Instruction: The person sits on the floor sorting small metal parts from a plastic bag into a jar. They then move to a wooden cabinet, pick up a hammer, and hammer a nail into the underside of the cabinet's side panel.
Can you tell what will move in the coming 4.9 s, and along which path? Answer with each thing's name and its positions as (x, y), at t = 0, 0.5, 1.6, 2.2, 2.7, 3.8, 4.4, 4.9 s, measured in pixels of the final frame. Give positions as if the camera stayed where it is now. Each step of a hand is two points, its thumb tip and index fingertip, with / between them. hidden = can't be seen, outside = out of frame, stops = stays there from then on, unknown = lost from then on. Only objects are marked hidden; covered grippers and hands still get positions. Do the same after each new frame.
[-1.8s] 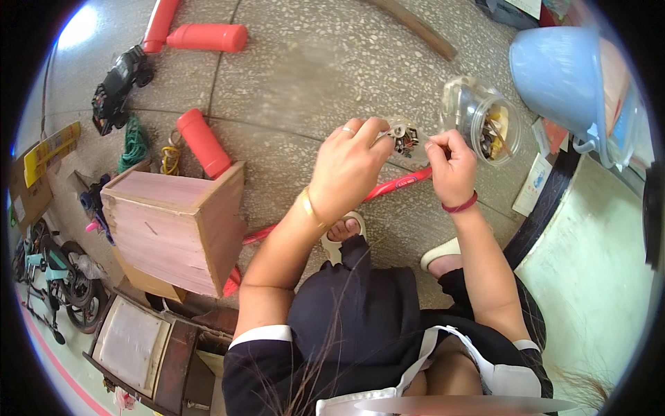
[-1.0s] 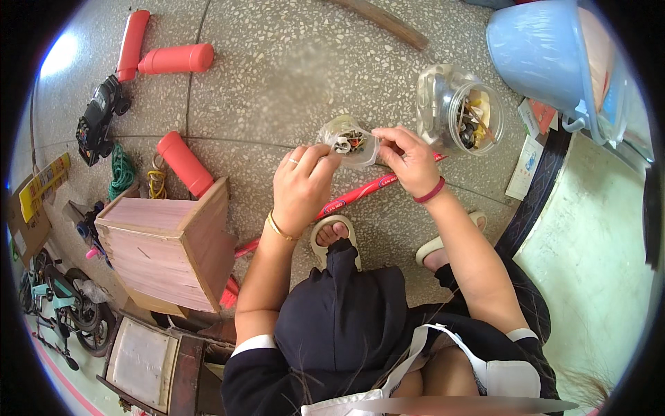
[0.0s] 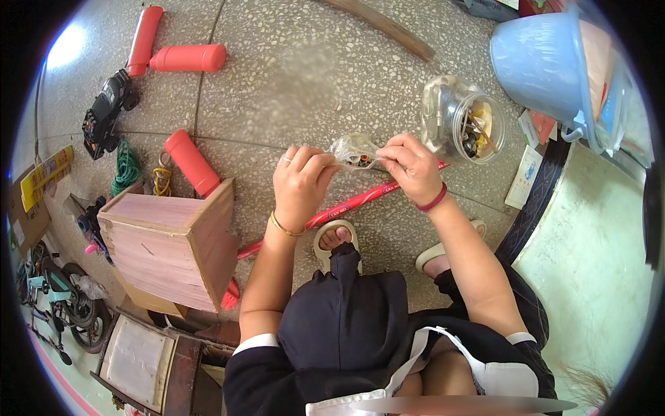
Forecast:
clear plastic bag of small metal parts: (355, 153) (356, 153) (358, 152) (353, 150) (347, 150) (485, 124) hidden hidden
left hand: (335, 165)/(331, 162) (343, 166)/(339, 161) (357, 163)/(354, 161) (349, 161)/(344, 153) (339, 164)/(330, 157) (348, 163)/(342, 144) (261, 218)/(251, 211) (182, 255)/(183, 252)
right hand: (382, 160)/(383, 155) (382, 160)/(382, 154) (370, 164)/(369, 160) (368, 161)/(369, 156) (367, 162)/(366, 156) (489, 127)/(490, 111) (462, 132)/(466, 112) (458, 189)/(448, 166)

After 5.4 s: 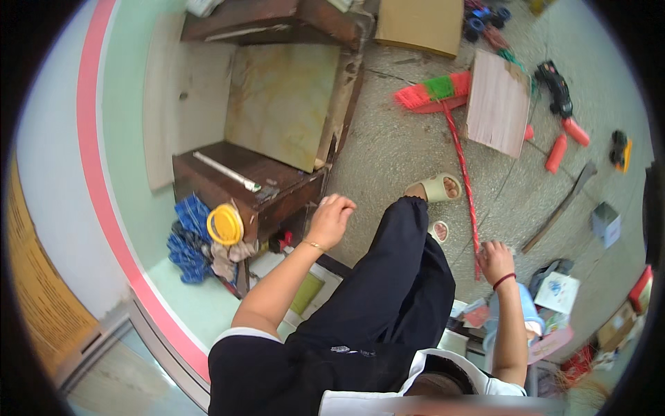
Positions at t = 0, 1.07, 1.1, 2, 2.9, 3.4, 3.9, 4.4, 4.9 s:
yellow jar lid with handle: (224, 224) (224, 224) (224, 224) (224, 224) (224, 224) (267, 149) (359, 190) (474, 291) (499, 297)
silver metal screw: hidden (247, 221) (247, 221) (246, 220) (246, 266) (252, 230) (271, 223) (302, 213) (443, 333)
left hand: (350, 211)/(351, 208) (249, 235)/(246, 233) (252, 234)/(249, 231) (250, 224)/(247, 225) (249, 272)/(248, 269) (251, 234)/(251, 235) (250, 219)/(247, 222) (303, 221)/(293, 214) (439, 339)/(435, 332)
right hand: (480, 258)/(484, 245) (307, 191)/(307, 178) (306, 193)/(307, 181) (337, 166)/(343, 162) (228, 222)/(228, 213) (257, 135)/(262, 145) (354, 178)/(356, 187) (472, 290)/(481, 298) (497, 301)/(501, 308)

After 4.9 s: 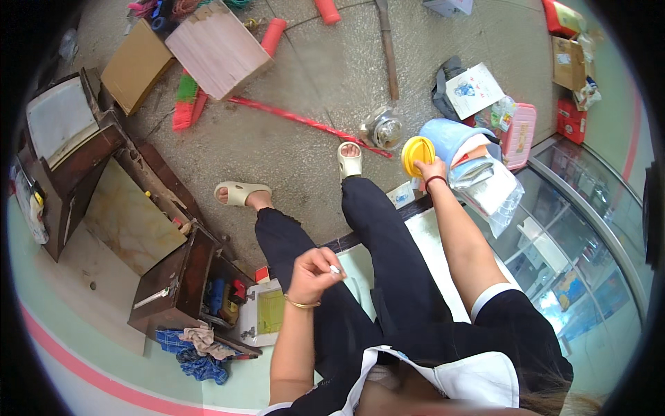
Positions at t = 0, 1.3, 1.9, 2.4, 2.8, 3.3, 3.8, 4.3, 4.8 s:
yellow jar lid with handle: (418, 156) (376, 147) stops
silver metal screw: (335, 269) (254, 276) (128, 282) (65, 278) (74, 270) (74, 267) (115, 196) (122, 205) (130, 216)
left hand: (338, 276)/(325, 275) (259, 279)/(252, 278) (102, 252)/(101, 248) (60, 253)/(72, 266) (70, 248)/(70, 255) (73, 248)/(69, 246) (116, 197)/(114, 189) (108, 201)/(112, 196) (123, 218)/(117, 209)
right hand: (415, 163)/(428, 163) (279, 163)/(278, 165) (86, 266)/(85, 260) (79, 215)/(84, 213) (90, 222)/(96, 219) (87, 202)/(94, 200) (126, 78)/(134, 74) (138, 41)/(138, 23) (44, 108)/(47, 103)

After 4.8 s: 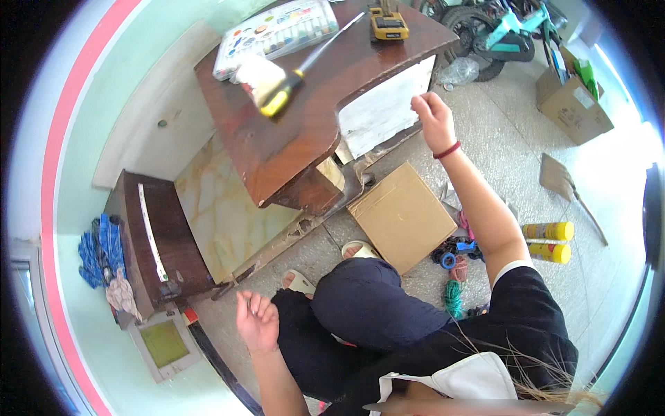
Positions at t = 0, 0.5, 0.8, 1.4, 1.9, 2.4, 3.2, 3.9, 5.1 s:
silver metal screw: (240, 305) (230, 328) (219, 327) (227, 322) (226, 316) (223, 320) (223, 318) (218, 331) (219, 335)
left hand: (236, 296)/(246, 297) (215, 317)/(222, 315) (206, 320)/(212, 317) (209, 312)/(217, 309) (211, 307)/(219, 304) (207, 312)/(216, 311) (206, 313)/(214, 312) (204, 323)/(211, 321) (202, 324)/(210, 323)
right hand: (410, 107)/(413, 109) (316, 136)/(319, 152) (316, 134)/(324, 155) (307, 130)/(310, 149) (313, 129)/(317, 144) (279, 181)/(286, 188) (282, 188)/(284, 190) (285, 172)/(285, 174) (292, 179)/(289, 172)

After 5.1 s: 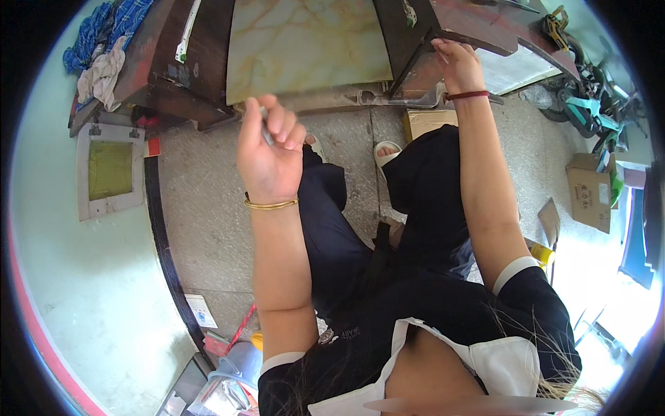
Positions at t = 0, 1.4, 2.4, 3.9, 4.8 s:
silver metal screw: (266, 129) (248, 134) (305, 120) hidden (304, 110)
left hand: (248, 103)/(269, 102) (226, 119)/(243, 115) (295, 102)/(302, 104) (325, 125)/(315, 124) (309, 125)/(311, 139)
right hand: (445, 45)/(443, 39) (339, 101)/(334, 91) (309, 101)/(301, 102) (323, 117)/(322, 115) (330, 107)/(330, 116)

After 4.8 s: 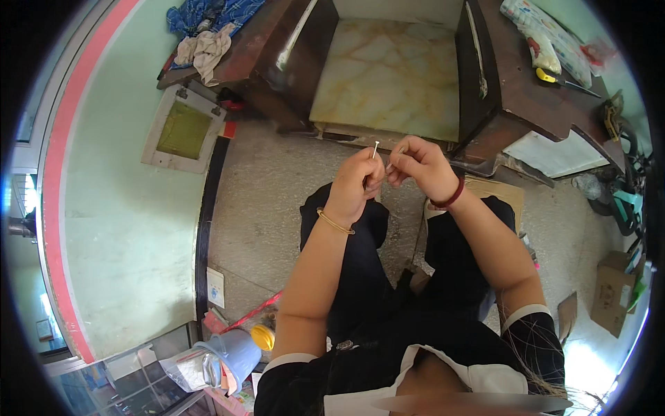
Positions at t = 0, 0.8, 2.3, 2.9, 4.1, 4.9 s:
silver metal screw: (375, 151) (403, 143) hidden hidden hidden hidden
left hand: (376, 164)/(373, 176) (387, 153)/(391, 162) (399, 180)/(392, 176) (401, 182)/(395, 179) (394, 171)/(388, 166) (395, 173)/(389, 166)
right hand: (396, 155)/(394, 162) (404, 141)/(399, 145) (404, 173)/(399, 164) (401, 174)/(402, 166) (400, 168)/(389, 153) (401, 170)/(393, 157)

